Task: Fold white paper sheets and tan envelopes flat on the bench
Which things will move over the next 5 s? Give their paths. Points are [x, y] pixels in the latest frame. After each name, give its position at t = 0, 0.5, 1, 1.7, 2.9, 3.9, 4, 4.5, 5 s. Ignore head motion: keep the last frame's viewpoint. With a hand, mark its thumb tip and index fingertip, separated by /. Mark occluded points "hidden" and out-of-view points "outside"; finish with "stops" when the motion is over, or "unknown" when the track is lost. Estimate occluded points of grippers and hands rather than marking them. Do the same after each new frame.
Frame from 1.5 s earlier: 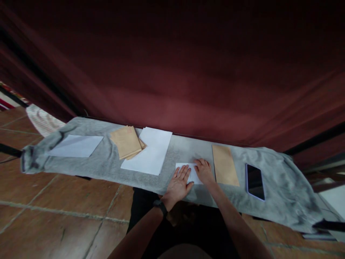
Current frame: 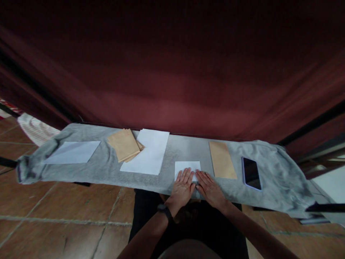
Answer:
left hand: [194, 185]/[194, 173] [192, 177]/[192, 167] [187, 177]/[184, 165] [195, 186]/[195, 173] [193, 193]/[195, 177] [177, 169]/[178, 164] [176, 168]/[176, 160] [190, 182]/[185, 168] [187, 182]/[183, 168]
right hand: [198, 187]/[195, 174] [198, 186]/[195, 175] [197, 175]/[195, 166] [196, 179]/[193, 169] [201, 170]/[201, 168] [191, 175]/[188, 168] [190, 175]/[188, 167] [191, 178]/[188, 168] [195, 176]/[195, 168]

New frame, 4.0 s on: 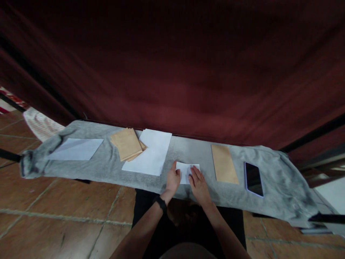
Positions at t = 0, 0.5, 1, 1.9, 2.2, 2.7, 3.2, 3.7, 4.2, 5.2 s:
left hand: [178, 170]/[179, 161] [191, 184]/[187, 170] [189, 184]/[186, 170] [190, 190]/[190, 174] [189, 189]/[188, 173] [180, 179]/[178, 167] [190, 186]/[188, 172] [180, 183]/[185, 176] [180, 181]/[186, 176] [183, 189]/[188, 178]
right hand: [192, 178]/[190, 169] [193, 181]/[190, 171] [197, 179]/[197, 171] [191, 179]/[191, 169] [193, 179]/[195, 168] [195, 179]/[198, 168] [196, 180]/[200, 169] [200, 181]/[202, 170] [203, 181]/[202, 172] [188, 191]/[188, 179]

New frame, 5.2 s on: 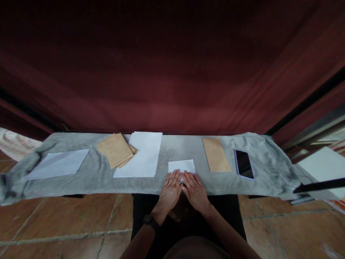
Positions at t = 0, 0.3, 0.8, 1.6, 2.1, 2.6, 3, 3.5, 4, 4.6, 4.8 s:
left hand: [179, 186]/[182, 174] [179, 190]/[176, 175] [175, 187]/[171, 174] [181, 186]/[183, 172] [175, 183]/[173, 171] [178, 179]/[176, 168] [180, 176]/[181, 165] [176, 173]/[173, 163] [174, 173]/[170, 162] [180, 181]/[176, 169] [175, 181]/[176, 172]
right hand: [183, 187]/[182, 175] [187, 188]/[187, 175] [192, 187]/[194, 174] [184, 183]/[182, 172] [189, 182]/[192, 169] [190, 177]/[191, 167] [183, 172]/[183, 164] [188, 171]/[190, 161] [191, 170]/[194, 160] [190, 175]/[191, 164] [192, 175]/[193, 165]

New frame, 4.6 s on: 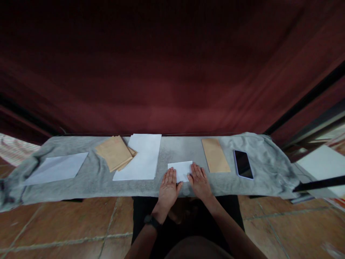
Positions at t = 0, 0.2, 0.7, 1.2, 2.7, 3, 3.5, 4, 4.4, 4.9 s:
left hand: [179, 183]/[176, 171] [175, 182]/[176, 174] [175, 176]/[177, 165] [175, 177]/[167, 164] [175, 183]/[170, 172] [180, 179]/[177, 168] [181, 173]/[178, 163] [179, 172]/[174, 162] [177, 172]/[174, 162] [182, 176]/[183, 163]
right hand: [190, 176]/[191, 166] [191, 176]/[193, 166] [186, 176]/[180, 169] [193, 170]/[193, 165] [191, 183]/[193, 170] [190, 177]/[189, 167] [185, 171]/[185, 161] [191, 163]/[188, 158] [192, 160]/[189, 159] [188, 176]/[187, 166]

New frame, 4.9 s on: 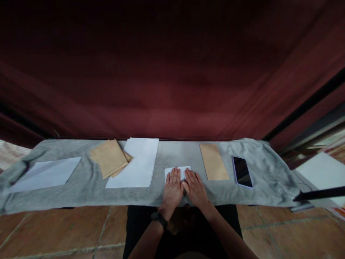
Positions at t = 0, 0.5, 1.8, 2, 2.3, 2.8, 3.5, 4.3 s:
left hand: [179, 183]/[180, 170] [192, 187]/[193, 176] [190, 184]/[189, 172] [186, 190]/[186, 178] [186, 197]/[186, 183] [176, 181]/[169, 169] [195, 189]/[195, 178] [191, 208]/[191, 186]
right hand: [185, 184]/[184, 173] [192, 197]/[188, 188] [194, 199]/[190, 188] [194, 198]/[190, 188] [185, 188]/[181, 178] [186, 182]/[189, 170] [192, 201]/[187, 193] [194, 202]/[190, 191]

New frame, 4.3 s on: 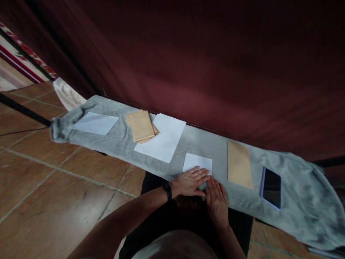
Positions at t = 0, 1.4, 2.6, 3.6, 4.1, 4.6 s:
left hand: [205, 197]/[210, 178] [199, 188]/[201, 172] [199, 168]/[197, 155] [197, 170]/[196, 156] [197, 168]/[196, 156] [216, 179]/[216, 166]
right hand: [208, 193]/[206, 182] [208, 178]/[208, 166] [206, 185]/[206, 173] [205, 177]/[207, 166] [210, 188]/[208, 177] [211, 188]/[206, 179]

